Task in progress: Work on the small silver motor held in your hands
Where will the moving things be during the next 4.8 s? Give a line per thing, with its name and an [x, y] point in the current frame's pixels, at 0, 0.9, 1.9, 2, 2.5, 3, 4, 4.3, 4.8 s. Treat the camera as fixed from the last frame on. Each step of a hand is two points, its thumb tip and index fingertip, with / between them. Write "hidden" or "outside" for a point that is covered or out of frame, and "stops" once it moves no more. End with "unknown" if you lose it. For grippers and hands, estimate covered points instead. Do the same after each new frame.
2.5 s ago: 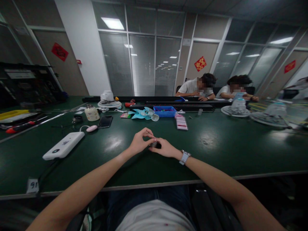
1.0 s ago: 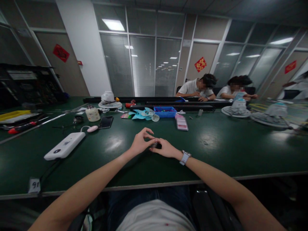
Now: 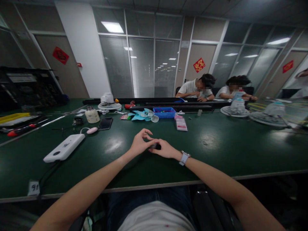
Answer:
left hand: [157, 141]/[152, 134] [155, 141]/[153, 135] [155, 142]/[154, 139] [154, 142]/[155, 140] [155, 142]/[156, 142] [154, 142]/[156, 139] [155, 141]/[152, 134] [152, 134]/[147, 129] [133, 133]/[131, 128]

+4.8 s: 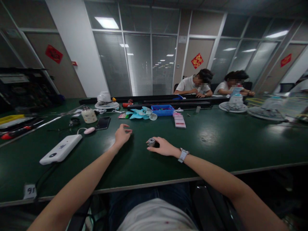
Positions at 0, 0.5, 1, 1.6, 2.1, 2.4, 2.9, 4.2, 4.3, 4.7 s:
left hand: [131, 132]/[129, 127] [131, 133]/[128, 128] [139, 131]/[136, 128] [151, 135]/[148, 131] [152, 137]/[152, 135] stops

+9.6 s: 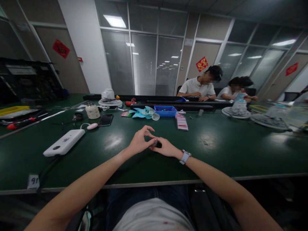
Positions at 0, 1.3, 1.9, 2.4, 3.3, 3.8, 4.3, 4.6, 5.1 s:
left hand: [155, 139]/[154, 133] [155, 140]/[155, 133] [155, 141]/[156, 139] [156, 139]/[154, 134] [139, 132]/[136, 129] [140, 133]/[136, 129] [155, 138]/[150, 132] [155, 138]/[150, 133] [156, 140]/[153, 135]

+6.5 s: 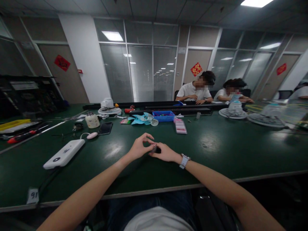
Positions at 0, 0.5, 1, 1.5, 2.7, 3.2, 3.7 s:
left hand: [155, 145]/[153, 140] [155, 146]/[154, 142] [155, 146]/[154, 142] [155, 146]/[154, 143] [154, 146]/[155, 145] [154, 144]/[152, 140] [136, 135]/[134, 134]

